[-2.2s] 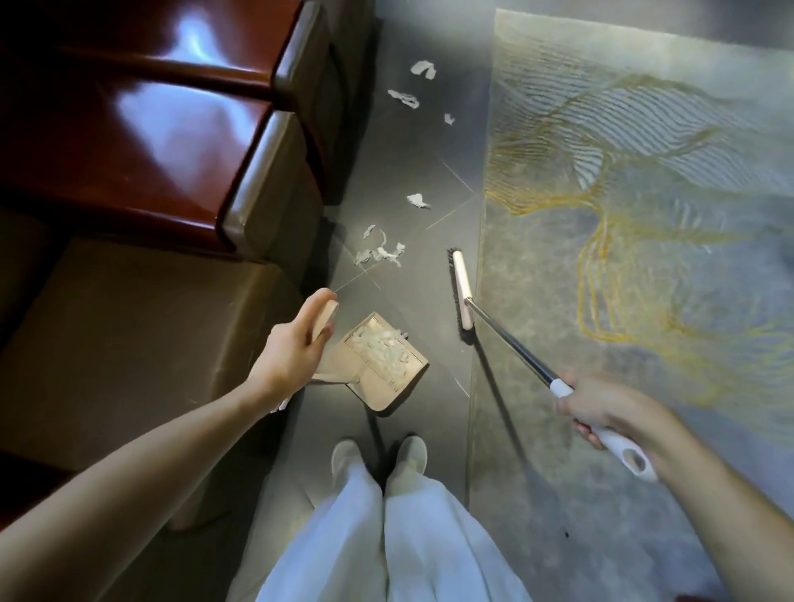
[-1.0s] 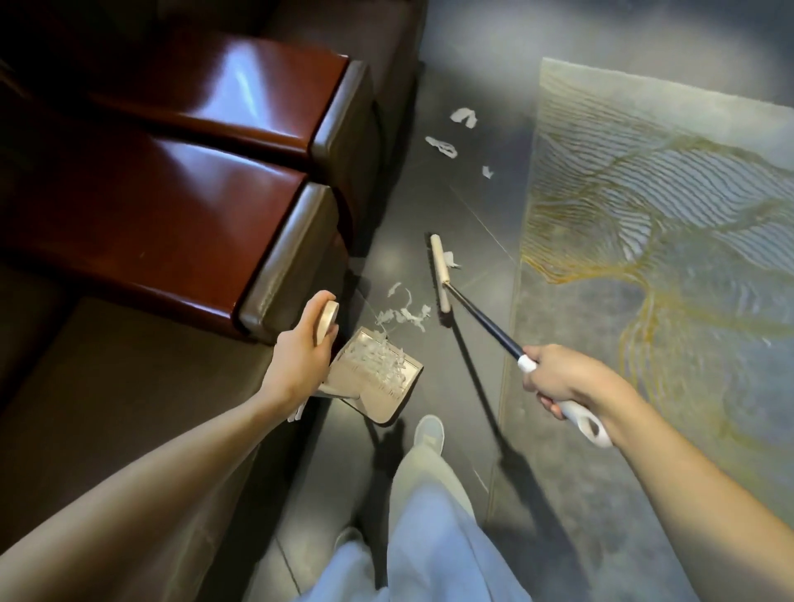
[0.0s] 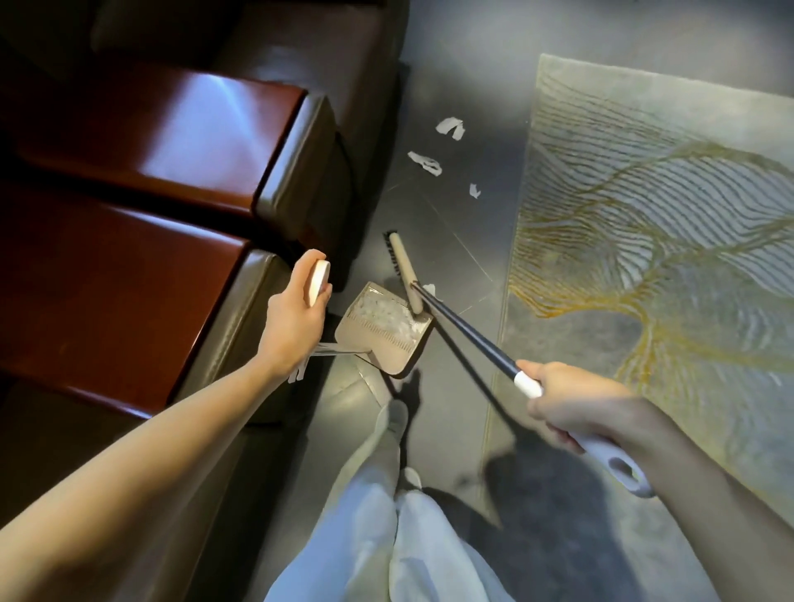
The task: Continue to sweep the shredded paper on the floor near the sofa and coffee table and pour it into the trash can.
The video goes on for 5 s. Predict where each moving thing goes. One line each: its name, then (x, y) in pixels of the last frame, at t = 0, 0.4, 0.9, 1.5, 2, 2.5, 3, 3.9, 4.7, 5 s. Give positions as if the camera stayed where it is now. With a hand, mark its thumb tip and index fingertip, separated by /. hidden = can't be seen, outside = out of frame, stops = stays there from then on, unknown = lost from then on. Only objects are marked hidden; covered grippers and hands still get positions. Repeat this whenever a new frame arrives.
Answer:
broom with white grip: (486, 348) (514, 260) (460, 285) (520, 340) (465, 399) (469, 343) (521, 208) (551, 100) (564, 45) outside
beige long-handled dustpan: (378, 330) (389, 268) (392, 248) (405, 309) (376, 362) (384, 307) (434, 216) (475, 95) (473, 60) (476, 34)
folded white paper scrap: (450, 127) (450, 127) (450, 127) (450, 127) (450, 127) (450, 127) (450, 127) (450, 127) (450, 127) outside
left hand: (325, 286)/(326, 252) (353, 219)/(356, 187) (375, 184)/(384, 156) (368, 248)/(382, 218) (373, 287)/(389, 258) (363, 244)/(371, 211) (405, 160)/(404, 130) (443, 51)/(444, 28) (447, 10)/outside outside
right hand: (542, 404)/(510, 356) (542, 295)/(528, 269) (493, 317)/(477, 300) (560, 393)/(541, 353) (475, 460)/(468, 441) (495, 392)/(483, 358) (551, 236)/(536, 244) (571, 123)/(563, 112) (608, 51)/(582, 50) (582, 2)/(564, 2)

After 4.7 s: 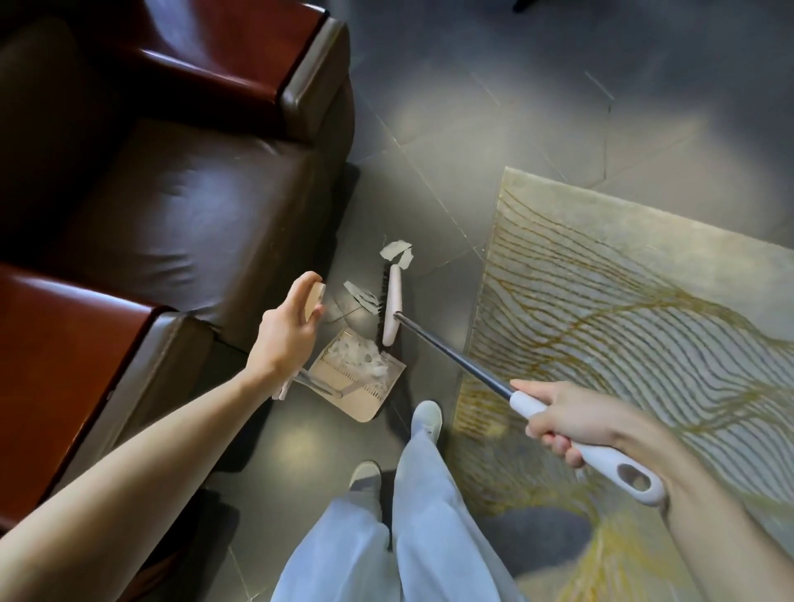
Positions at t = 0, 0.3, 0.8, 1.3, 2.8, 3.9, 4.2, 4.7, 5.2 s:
broom with white grip: (480, 374) (478, 262) (453, 231) (466, 206) (502, 134) outside outside outside outside
beige long-handled dustpan: (352, 375) (365, 323) (371, 269) (380, 186) (461, 103) outside outside outside outside
folded white paper scrap: (397, 253) (402, 224) (406, 214) hidden hidden hidden hidden hidden hidden
left hand: (319, 302)/(315, 271) (310, 274)/(304, 249) (314, 229)/(309, 206) (353, 142)/(355, 115) (465, 53)/(468, 42) outside outside outside outside
right hand: (532, 430)/(506, 377) (513, 297)/(497, 265) (492, 254)/(486, 264) (503, 223)/(483, 218) (520, 148)/(509, 157) outside outside outside outside

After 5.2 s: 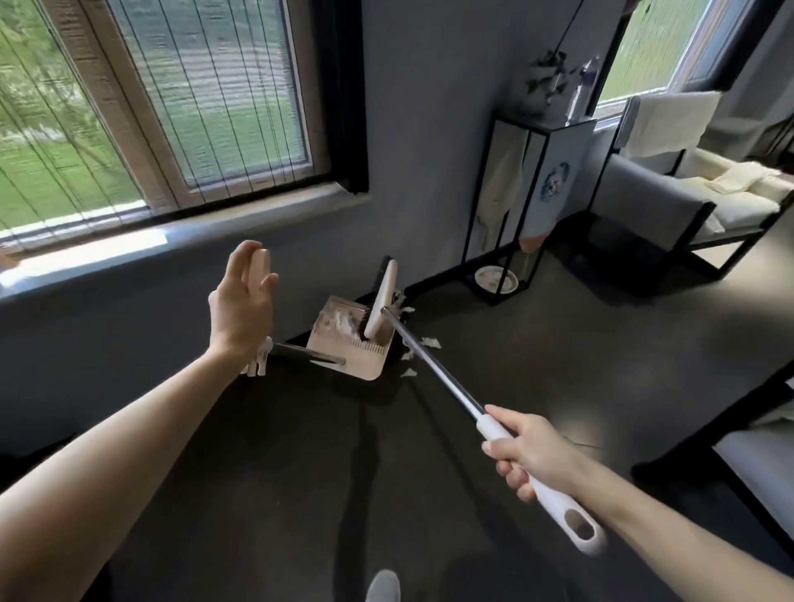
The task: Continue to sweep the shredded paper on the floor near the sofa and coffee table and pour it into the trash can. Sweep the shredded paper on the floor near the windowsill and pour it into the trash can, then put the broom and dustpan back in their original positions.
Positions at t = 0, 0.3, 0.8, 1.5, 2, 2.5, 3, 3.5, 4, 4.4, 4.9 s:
broom with white grip: (455, 390) (470, 311) (495, 271) (497, 291) (503, 303) (498, 314) (479, 316) (443, 318) (464, 297) (451, 300) (449, 305)
beige long-handled dustpan: (346, 340) (348, 272) (381, 248) (384, 247) (392, 249) (387, 239) (397, 236) (395, 234) (396, 224) (406, 223) (384, 219)
left hand: (271, 273)/(260, 246) (302, 219)/(296, 191) (372, 238)/(383, 213) (427, 281)/(410, 260) (434, 327)/(436, 290) (422, 331)/(430, 288) (418, 335)/(429, 296) (405, 333)/(419, 294) (402, 322)/(418, 284) (403, 322)/(421, 286) (388, 285)/(394, 244)
right hand: (486, 448)/(484, 400) (494, 363)/(494, 329) (510, 310)/(511, 287) (511, 323)/(511, 306) (515, 335)/(516, 319) (508, 347)/(509, 329) (484, 343)/(489, 328) (446, 340)/(447, 328) (469, 319)/(471, 308) (455, 325)/(457, 313) (450, 337)/(459, 321)

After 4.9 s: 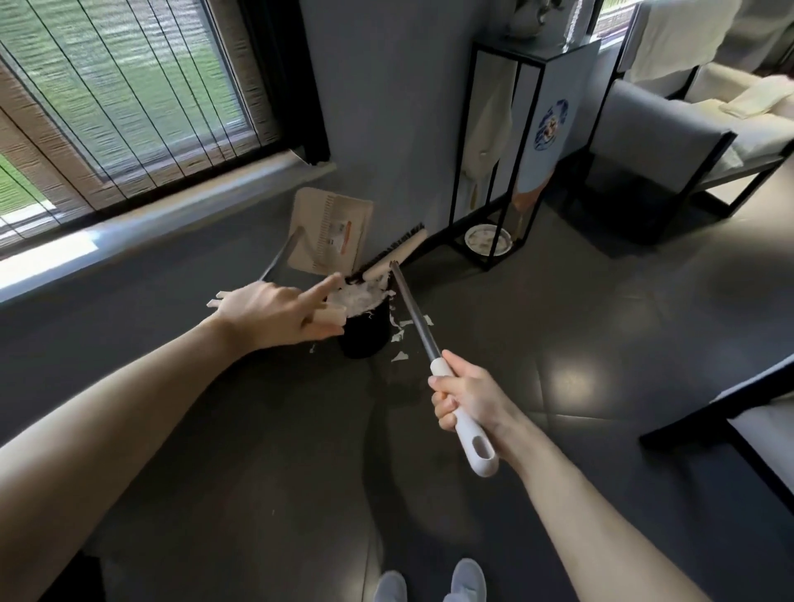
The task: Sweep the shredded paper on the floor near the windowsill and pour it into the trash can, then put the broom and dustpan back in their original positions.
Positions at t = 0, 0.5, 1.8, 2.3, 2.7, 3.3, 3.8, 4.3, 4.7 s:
broom with white grip: (426, 335) (485, 387) (490, 239) (460, 238) (490, 226) (491, 226) (482, 280) (457, 271) (462, 322)
beige long-handled dustpan: (323, 236) (293, 458) (466, 303) (472, 264) (474, 257) (467, 272) (431, 314) (415, 335) (397, 365)
bunch of torn white paper scraps: (406, 330) (406, 330) (406, 330) (406, 330) (426, 297) (450, 246) (422, 286) (409, 309) (394, 354)
left hand: (336, 335)/(344, 265) (191, 303)/(132, 223) (413, 286)/(391, 266) (423, 273)/(404, 253) (424, 262)/(407, 237) (418, 277)/(404, 248) (381, 313)/(373, 281) (359, 344)/(351, 310) (330, 362)/(325, 329)
right hand: (429, 385)/(440, 351) (501, 442)/(494, 394) (509, 247)/(497, 242) (479, 243)/(467, 242) (511, 229)/(496, 226) (514, 232)/(497, 227) (510, 286)/(494, 282) (470, 285)/(467, 276) (484, 334)/(472, 325)

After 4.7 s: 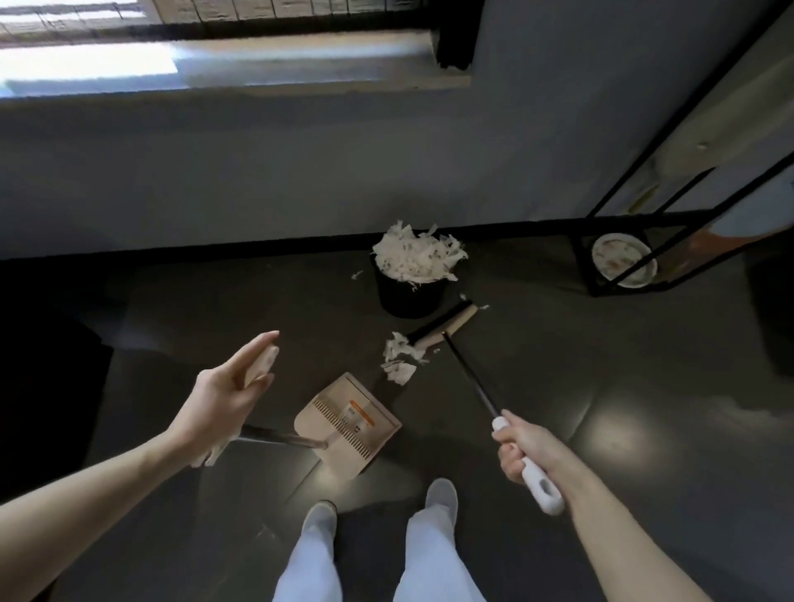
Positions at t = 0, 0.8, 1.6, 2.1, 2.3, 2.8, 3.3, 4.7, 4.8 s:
broom with white grip: (483, 396) (505, 346) (401, 435) (315, 460) (321, 432) (282, 409) (333, 333) (280, 378) (266, 402)
beige long-handled dustpan: (344, 427) (343, 392) (234, 424) (214, 424) (187, 422) (172, 399) (181, 371) (164, 375) (144, 394)
bunch of torn white paper scraps: (402, 356) (395, 360) (395, 360) (246, 372) (215, 377) (177, 383) (184, 354) (168, 359) (149, 373)
left hand: (268, 374)/(278, 334) (269, 357)/(279, 315) (209, 359)/(216, 317) (199, 353)/(204, 309) (164, 354)/(166, 311) (128, 327)/(122, 285) (135, 313)/(129, 271) (136, 309)/(131, 265) (122, 320)/(119, 276)
right hand: (497, 436)/(494, 405) (515, 390)/(518, 357) (408, 505)/(403, 493) (316, 534)/(328, 498) (329, 501)/(333, 474) (302, 460)/(309, 417) (345, 376)/(356, 342) (318, 425)/(308, 381) (303, 456)/(297, 404)

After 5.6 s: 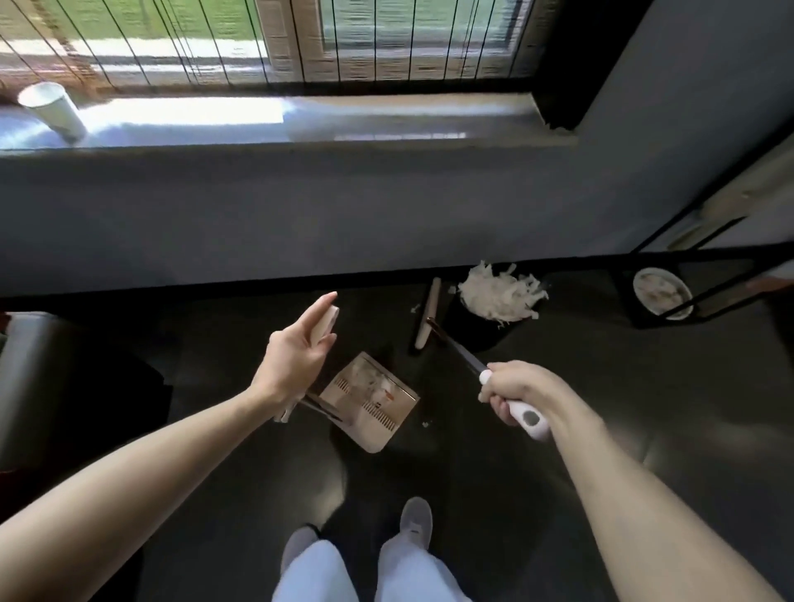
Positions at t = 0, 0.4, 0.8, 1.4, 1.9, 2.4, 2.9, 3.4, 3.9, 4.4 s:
broom with white grip: (470, 359) (426, 292) (414, 226) (372, 277) (357, 335) (377, 374) (421, 529) (513, 522) (558, 530) outside
beige long-handled dustpan: (365, 402) (314, 312) (292, 223) (280, 221) (219, 285) (258, 374) (250, 567) outside outside outside
bunch of torn white paper scraps: (370, 384) (328, 302) (307, 220) (296, 218) (239, 281) (270, 360) (263, 543) outside (456, 594) outside
left hand: (331, 332)/(330, 287) (306, 256)/(315, 212) (298, 198)/(311, 156) (283, 188)/(303, 156) (240, 231)/(261, 199) (229, 323)/(236, 277) (225, 490)/(235, 440) (310, 578)/(314, 532) (386, 554)/(385, 513) (390, 579)/(386, 538)
right hand: (485, 397)/(482, 366) (425, 321)/(427, 311) (415, 244)/(416, 241) (366, 300)/(370, 295) (361, 365)/(368, 352) (384, 399)/(387, 386) (440, 584)/(440, 545) (561, 586)/(532, 516) (629, 575)/(587, 535) outside

